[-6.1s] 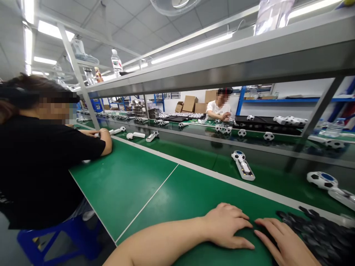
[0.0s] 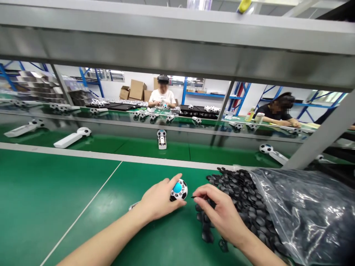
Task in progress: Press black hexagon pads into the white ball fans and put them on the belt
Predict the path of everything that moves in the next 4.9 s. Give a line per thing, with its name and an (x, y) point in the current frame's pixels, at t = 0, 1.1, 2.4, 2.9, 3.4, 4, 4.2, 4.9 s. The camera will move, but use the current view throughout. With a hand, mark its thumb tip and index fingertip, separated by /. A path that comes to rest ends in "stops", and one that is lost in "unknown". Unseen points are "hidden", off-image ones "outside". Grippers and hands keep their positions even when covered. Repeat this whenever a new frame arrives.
white soccer-ball fan: (164, 197) (163, 201) (170, 207) (169, 194) stops
black hexagon pad: (193, 197) (194, 206) (186, 213) (173, 207) (174, 205) (176, 209) stops
black hexagon pad: hidden hidden hidden hidden hidden (203, 196) (203, 196) (189, 213)
left hand: (184, 201)/(180, 173) (175, 208)/(179, 182) (190, 219)/(188, 199) (166, 198)/(186, 189) (176, 221)/(186, 186) (185, 223)/(188, 191) (189, 222)/(188, 191) (191, 222)/(189, 192)
right hand: (198, 197)/(194, 200) (197, 208)/(199, 210) (190, 215)/(188, 194) (209, 196)/(205, 196) (211, 194)/(208, 197) (207, 192)/(204, 196) (207, 192)/(205, 196) (191, 214)/(193, 214)

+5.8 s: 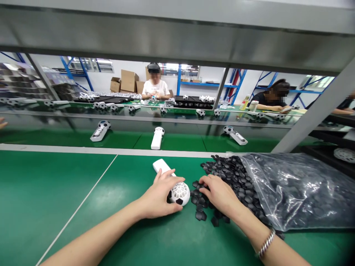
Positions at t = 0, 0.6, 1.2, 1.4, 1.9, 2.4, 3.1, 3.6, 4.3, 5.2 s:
white soccer-ball fan: (172, 183) (178, 183) (177, 183) (177, 183) (178, 182) (179, 181) (185, 184) (186, 184) (177, 186) (173, 186)
black hexagon pad: (179, 201) (171, 202) (169, 202) (169, 202) hidden hidden hidden hidden hidden hidden
black hexagon pad: hidden (196, 184) (187, 197) (185, 201) (181, 202) (175, 198) hidden hidden hidden hidden
black hexagon pad: hidden hidden hidden hidden hidden (197, 190) (181, 198) (178, 195) hidden hidden
left hand: (181, 209)/(186, 181) (183, 211)/(189, 190) (179, 209)/(189, 191) (180, 209)/(188, 191) (181, 207)/(187, 190) (176, 204)/(184, 184) (175, 201)/(182, 181) (178, 200)/(183, 182) (164, 169)/(171, 171) (182, 201)/(182, 177)
right hand: (203, 189)/(201, 185) (198, 183)/(195, 185) (190, 197)/(185, 197) (189, 202)/(185, 203) (182, 200)/(187, 201) (200, 192)/(198, 190) (186, 198)/(182, 200) (181, 195)/(182, 196) (187, 193)/(190, 171) (180, 199)/(177, 182)

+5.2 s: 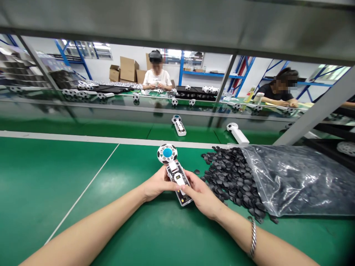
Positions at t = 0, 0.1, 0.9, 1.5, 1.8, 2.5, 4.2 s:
white soccer-ball fan: (174, 173) (175, 173) (179, 171) (179, 126) (225, 129) stops
white soccer-ball fan: (179, 125) (179, 125) (179, 125) (179, 125) (199, 121) (201, 126) (177, 187)
left hand: (182, 187)/(182, 166) (182, 185)/(182, 167) (182, 183)/(182, 168) (177, 167)/(180, 162) (178, 166)/(180, 162) (176, 173)/(180, 164) (174, 189)/(185, 182)
right hand: (180, 185)/(177, 171) (180, 185)/(178, 171) (183, 182)/(180, 171) (180, 131)/(179, 133) (197, 126)/(201, 123) (206, 135)/(206, 136) (174, 211)/(168, 193)

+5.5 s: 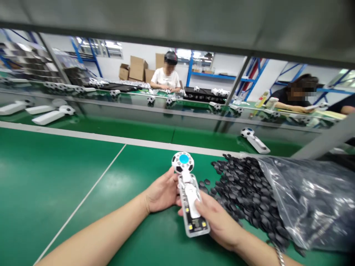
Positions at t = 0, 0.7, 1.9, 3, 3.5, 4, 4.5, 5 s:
white soccer-ball fan: (189, 192) (190, 131) (302, 142) stops
left hand: (176, 166)/(192, 179) (168, 159)/(184, 168) (168, 158)/(178, 166) stops
right hand: (194, 198)/(183, 191) (183, 128)/(186, 129) outside/(291, 265) outside outside/(288, 265) outside/(286, 263) outside/(287, 265) outside

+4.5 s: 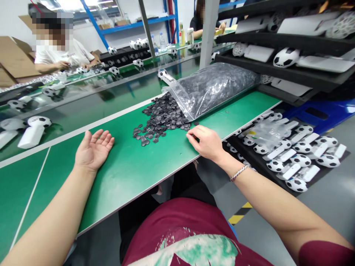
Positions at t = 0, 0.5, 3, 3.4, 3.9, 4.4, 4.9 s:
white soccer-ball fan: (8, 133) (8, 133) (54, 106) (68, 142) (56, 149) (72, 149) (68, 151)
black hexagon pad: hidden hidden hidden hidden (137, 131) (117, 133) (112, 144)
left hand: (87, 131)/(100, 131) (89, 132)/(101, 131) (67, 119)/(62, 122) (77, 160)/(75, 153) (110, 142)/(106, 132) (121, 151)/(113, 135) (119, 152)/(112, 135)
right hand: (189, 135)/(187, 137) (189, 136)/(188, 137) (142, 133)/(141, 135) (138, 132)/(137, 132) (140, 131)/(138, 131) (119, 133)/(114, 132) (114, 142)/(111, 142)

